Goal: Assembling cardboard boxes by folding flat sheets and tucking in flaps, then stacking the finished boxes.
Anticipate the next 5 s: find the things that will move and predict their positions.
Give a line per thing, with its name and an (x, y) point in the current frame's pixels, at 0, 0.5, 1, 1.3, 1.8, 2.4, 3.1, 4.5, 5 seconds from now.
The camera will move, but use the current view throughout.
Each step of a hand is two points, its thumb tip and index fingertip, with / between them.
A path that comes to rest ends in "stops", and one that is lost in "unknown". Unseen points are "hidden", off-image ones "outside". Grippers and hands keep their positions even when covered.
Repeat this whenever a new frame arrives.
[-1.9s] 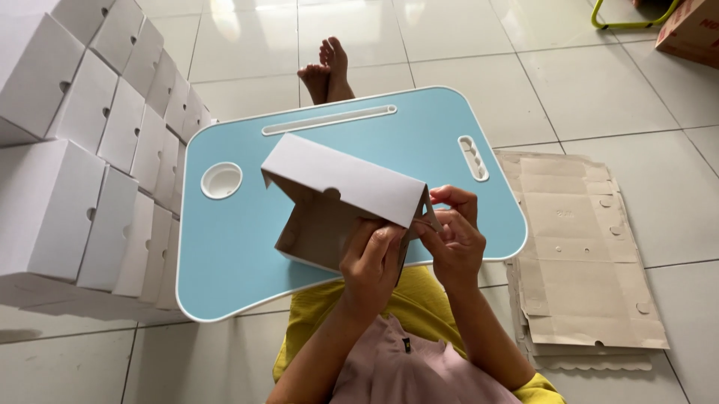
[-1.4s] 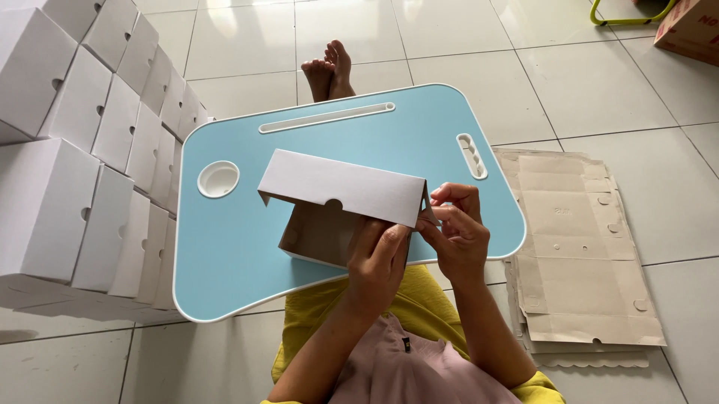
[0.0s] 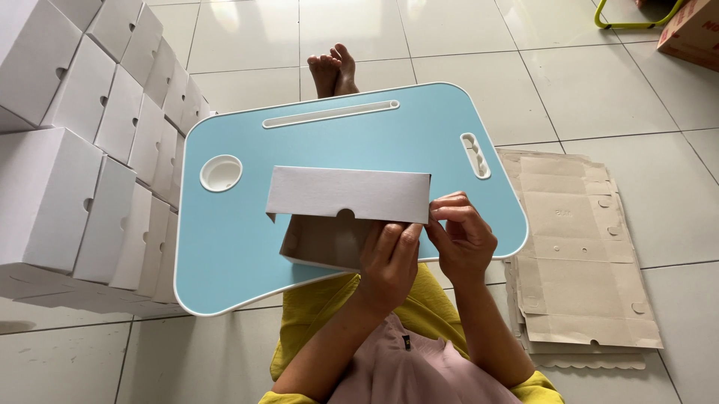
white cardboard box with lid: (348, 215) (340, 210) (346, 211) (343, 211) (364, 208) (402, 211) (396, 195) (388, 175) (402, 168)
left hand: (418, 228)/(425, 221) (416, 221)/(418, 214) (404, 232)/(419, 215) (276, 261)/(269, 255) (327, 243)/(296, 198) (365, 237)/(336, 198) (341, 241)/(340, 243) (345, 242)/(341, 235) (361, 233)/(351, 224)
right hand: (421, 216)/(428, 216) (419, 219)/(422, 214) (411, 212)/(426, 190) (418, 193)/(431, 171) (422, 186)/(427, 185) (346, 268)/(360, 236) (383, 214)/(397, 238) (388, 212)/(397, 214) (391, 206)/(395, 200)

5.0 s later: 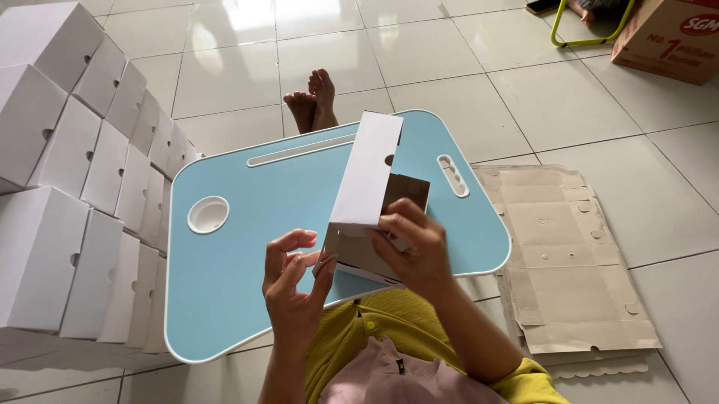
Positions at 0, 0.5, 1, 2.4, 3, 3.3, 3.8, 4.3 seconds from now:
white cardboard box with lid: (374, 196) (387, 209) (386, 213) (371, 230) (353, 224) (349, 215) (341, 225) (344, 235)
left hand: (341, 262)/(331, 255) (340, 257)/(333, 254) (333, 261)/(322, 243) (311, 231)/(287, 191) (297, 227)/(269, 182) (290, 220)/(292, 207) (273, 220)/(286, 200) (265, 232)/(286, 201)
right hand: (368, 234)/(371, 228) (346, 261)/(344, 250) (347, 262)/(344, 250) (424, 260)/(408, 257) (392, 222)/(397, 186) (399, 191)/(401, 196) (402, 188)/(381, 175) (409, 206)/(381, 185)

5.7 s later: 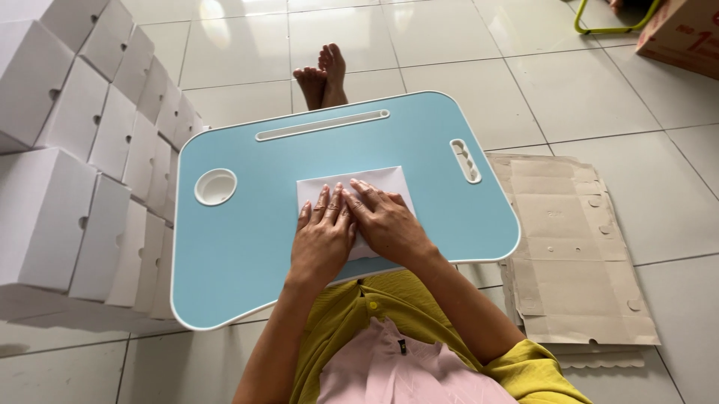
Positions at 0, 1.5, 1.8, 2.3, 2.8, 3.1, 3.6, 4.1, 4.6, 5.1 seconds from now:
white cardboard box with lid: (355, 213) outside outside outside stops
flat die-cut cardboard sheet: hidden hidden hidden hidden hidden hidden (565, 246) (570, 242) (550, 229) (360, 141)
left hand: (355, 225)/(349, 197) outside outside (221, 206)/(169, 165) (298, 193)/(279, 175) (370, 171)/(355, 148) (421, 169)/(411, 145) (422, 168)/(413, 142) (413, 171)/(406, 145) (246, 154)/(255, 139)
right hand: (354, 218)/(345, 196) (334, 239)/(321, 227) (333, 246)/(318, 233) (291, 232)/(277, 210) (341, 178)/(342, 154) (427, 150)/(434, 130) (494, 230)/(523, 217) (499, 214)/(514, 208) (562, 175)/(559, 178) (374, 177)/(356, 179)

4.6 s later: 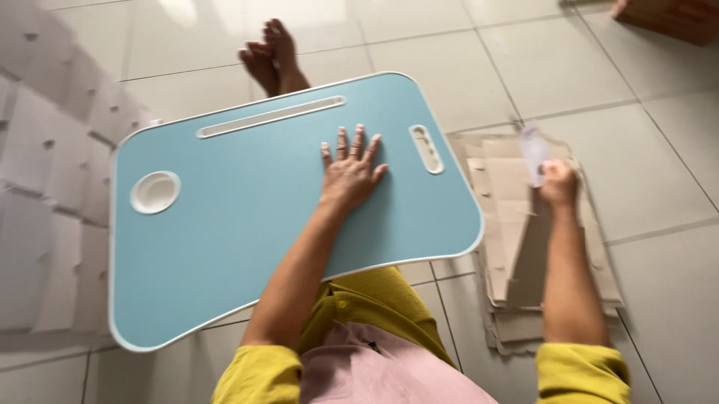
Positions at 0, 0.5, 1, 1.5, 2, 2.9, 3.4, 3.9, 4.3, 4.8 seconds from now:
flat die-cut cardboard sheet: (536, 219) (322, 138) (304, 174) (308, 180) (324, 184) (321, 186) (319, 189) (321, 189) (322, 197) (320, 170)
left hand: (386, 167)/(378, 139) (198, 157)/(209, 139) (251, 266)/(245, 242) (280, 288)/(272, 251) (277, 279)/(272, 277) (316, 292)/(305, 253) (277, 295)/(284, 260) (265, 293)/(273, 259) (269, 289)/(273, 283) (240, 175)/(220, 145)
right hand: (548, 162)/(545, 166) (339, 179)/(318, 182) (409, 182)/(367, 193) (382, 275)/(364, 240) (406, 242)/(401, 241) (327, 294)/(330, 245) (342, 287)/(352, 234) (365, 277)/(367, 231) (407, 256)/(396, 245) (369, 139)/(378, 122)

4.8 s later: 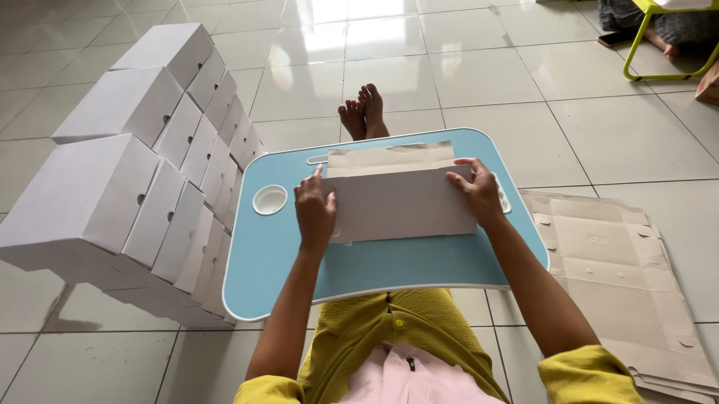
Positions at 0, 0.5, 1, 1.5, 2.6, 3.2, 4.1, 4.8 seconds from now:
left hand: (330, 193)/(321, 166) (399, 219)/(402, 197) (400, 217)/(399, 194) (400, 217)/(399, 192) (389, 208)/(388, 179) (359, 186)/(349, 169) (357, 186)/(352, 169) (320, 191)/(296, 162)
right hand: (445, 174)/(453, 161) (420, 194)/(424, 169) (400, 154)/(400, 139) (395, 151)/(396, 141) (394, 171)/(395, 169) (391, 167)/(391, 167) (430, 171)/(448, 156) (460, 161)/(463, 146)

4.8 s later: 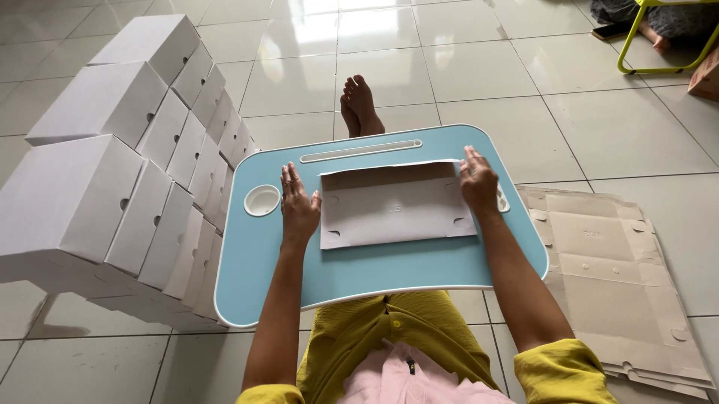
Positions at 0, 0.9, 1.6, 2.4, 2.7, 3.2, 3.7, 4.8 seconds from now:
flat die-cut cardboard sheet: (395, 204) (396, 191) (387, 191) (387, 195) (388, 193) stops
left hand: (316, 195)/(290, 164) (384, 193)/(382, 176) (365, 201)/(357, 174) (400, 182)/(400, 160) (388, 174)/(382, 159) (341, 172)/(333, 156) (342, 173)/(333, 156) (372, 203)/(366, 179)
right hand: (463, 163)/(466, 147) (385, 177)/(387, 165) (335, 178)/(338, 166) (410, 168)/(416, 154) (414, 166)/(417, 152) (348, 179)/(350, 165) (421, 157)/(435, 141) (394, 194)/(404, 172)

